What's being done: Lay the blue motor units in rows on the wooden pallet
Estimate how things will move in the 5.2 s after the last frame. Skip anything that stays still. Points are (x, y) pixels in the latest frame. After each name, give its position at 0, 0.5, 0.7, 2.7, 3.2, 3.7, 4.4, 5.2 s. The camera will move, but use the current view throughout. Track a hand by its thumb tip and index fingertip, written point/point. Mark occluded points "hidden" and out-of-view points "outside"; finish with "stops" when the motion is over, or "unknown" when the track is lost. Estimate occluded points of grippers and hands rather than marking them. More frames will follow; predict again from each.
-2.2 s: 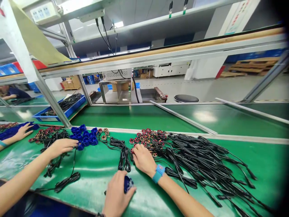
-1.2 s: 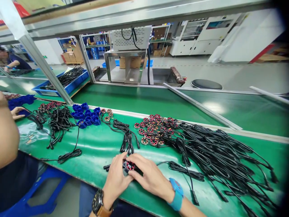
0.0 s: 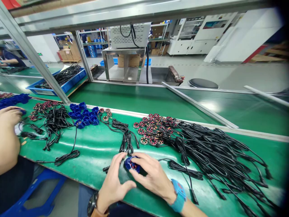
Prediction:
blue plastic motor housing: (131, 165) (130, 173) (131, 174) (128, 168) (127, 168) (126, 168) (127, 166) (126, 169)
red coil stator with black cable: (132, 166) (131, 173) (131, 174) (129, 169) (129, 167) (128, 166) hidden hidden
left hand: (133, 179)/(124, 154) (131, 178)/(126, 154) (132, 180)/(132, 158) (127, 163)/(129, 165) unknown
right hand: (131, 171)/(129, 162) (132, 182)/(129, 164) (144, 173)/(144, 169) (129, 169)/(136, 180) unknown

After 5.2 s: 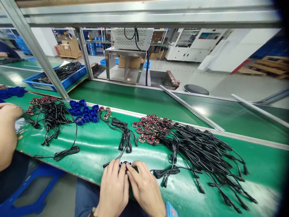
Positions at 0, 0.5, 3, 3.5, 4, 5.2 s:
red coil stator with black cable: hidden hidden hidden hidden (109, 114) (109, 100)
left hand: (123, 176)/(126, 164) (123, 175)/(125, 164) (116, 169)/(116, 160) (118, 162)/(119, 154) (77, 131)/(83, 130) (96, 132)/(96, 127)

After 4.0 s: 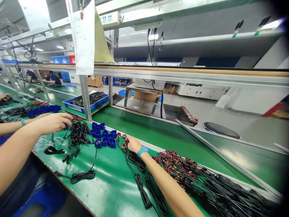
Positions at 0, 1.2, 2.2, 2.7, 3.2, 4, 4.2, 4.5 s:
blue plastic motor housing: hidden hidden (104, 185) (103, 191) (113, 203) (115, 206) stops
red coil stator with black cable: (126, 140) (132, 127) hidden hidden (134, 181) (117, 203) stops
left hand: (104, 152)/(106, 152) (115, 157)/(116, 151) (108, 190)/(105, 193) (110, 196)/(101, 177) (121, 213)/(111, 184) (117, 216)/(113, 187) outside/(114, 187) outside/(114, 188)
right hand: (130, 143)/(127, 141) (131, 130)/(130, 129) (114, 198)/(119, 195) unknown

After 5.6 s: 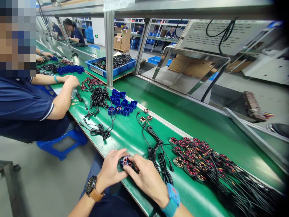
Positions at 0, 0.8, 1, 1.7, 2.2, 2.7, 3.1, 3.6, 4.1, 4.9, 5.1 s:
blue plastic motor housing: (126, 162) (126, 162) (127, 160) (124, 163) (125, 167) (125, 170) (125, 170) (125, 170) (125, 169) (124, 164) (125, 164)
red coil stator with black cable: (127, 162) (126, 162) (127, 161) (124, 163) (125, 168) (124, 170) (125, 170) (125, 171) (125, 169) (124, 165) (125, 165)
left hand: (123, 169)/(127, 151) (123, 168)/(127, 151) (123, 169)/(126, 150) (125, 170)/(130, 154) (124, 166)/(127, 159) (123, 164)/(127, 162) (123, 163)/(127, 162) (123, 163)/(127, 164) (123, 164)/(126, 164) (122, 164)/(124, 165) (120, 168)/(125, 163)
right hand: (127, 166)/(128, 163) (125, 169)/(123, 162) (126, 167)/(125, 158) (131, 175)/(130, 162) (129, 167)/(139, 176) (129, 166)/(129, 178) (131, 165)/(131, 178) (128, 169)/(133, 185) (125, 167)/(132, 182) (125, 164)/(122, 162) (126, 164)/(122, 161)

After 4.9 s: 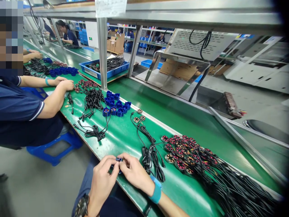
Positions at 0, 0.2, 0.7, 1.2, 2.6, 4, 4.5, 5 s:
red coil stator with black cable: (119, 165) (119, 164) hidden hidden hidden (117, 158) (118, 159) (120, 160)
left hand: (116, 163)/(118, 164) (115, 167)/(119, 162) (114, 171)/(119, 162) (118, 171)/(119, 161) (117, 168)/(119, 159) unknown
right hand: (119, 163)/(117, 161) (120, 163)/(117, 161) (120, 162)/(117, 160) (120, 162)/(117, 159) (121, 170)/(117, 160) (122, 165)/(122, 157) unknown

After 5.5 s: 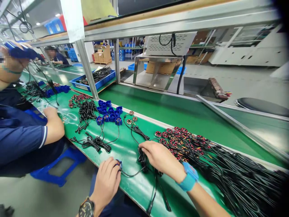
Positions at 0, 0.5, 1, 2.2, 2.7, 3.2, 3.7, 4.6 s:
blue plastic motor housing: (119, 165) (118, 167) (125, 175) (129, 174) (130, 178) (131, 178) (132, 174) (137, 174)
red coil stator with black cable: (118, 165) (118, 167) (125, 175) (129, 174) (130, 178) (131, 177) (131, 174) (137, 174)
left hand: (117, 171)/(120, 168) (118, 172)/(120, 165) (128, 180)/(127, 171) (132, 181)/(126, 166) (131, 184)/(128, 172) (134, 184)/(130, 169) (132, 179)/(131, 167) (135, 169)/(136, 171)
right hand: (144, 148)/(139, 150) (153, 160)/(155, 164) (164, 173)/(167, 175) (139, 179)/(137, 178) (135, 180)/(138, 190) (137, 176)/(141, 191) (139, 174)/(141, 185) (142, 167)/(142, 175)

